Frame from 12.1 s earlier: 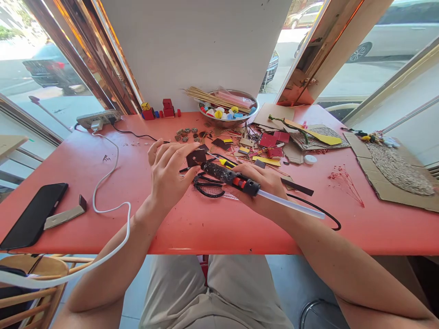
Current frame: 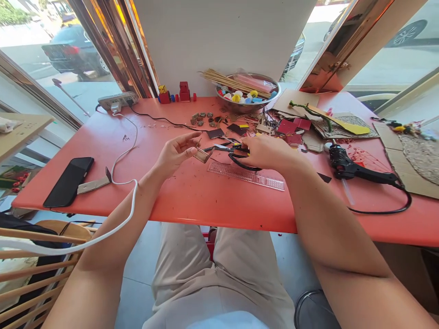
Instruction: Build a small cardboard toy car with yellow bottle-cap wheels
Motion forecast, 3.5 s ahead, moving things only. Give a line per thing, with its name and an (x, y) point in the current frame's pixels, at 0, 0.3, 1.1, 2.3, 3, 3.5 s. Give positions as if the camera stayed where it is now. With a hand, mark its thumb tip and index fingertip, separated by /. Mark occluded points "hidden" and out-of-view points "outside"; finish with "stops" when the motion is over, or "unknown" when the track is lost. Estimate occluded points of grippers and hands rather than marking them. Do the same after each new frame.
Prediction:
small cardboard car chassis with skewer axle: (202, 154) (200, 163) (194, 167) (193, 166) stops
black-handled scissors: (235, 154) (234, 159) (243, 158) (243, 158) (233, 161) (234, 164)
left hand: (199, 150)/(202, 136) (200, 166)/(199, 151) (191, 171)/(191, 161) (189, 166)/(187, 159) (182, 161)/(182, 155) (181, 162)/(180, 162)
right hand: (233, 156)/(240, 155) (237, 161)/(234, 151) (199, 168)/(193, 158) (196, 172)/(196, 163) (230, 154)/(226, 149) (235, 165)/(240, 162)

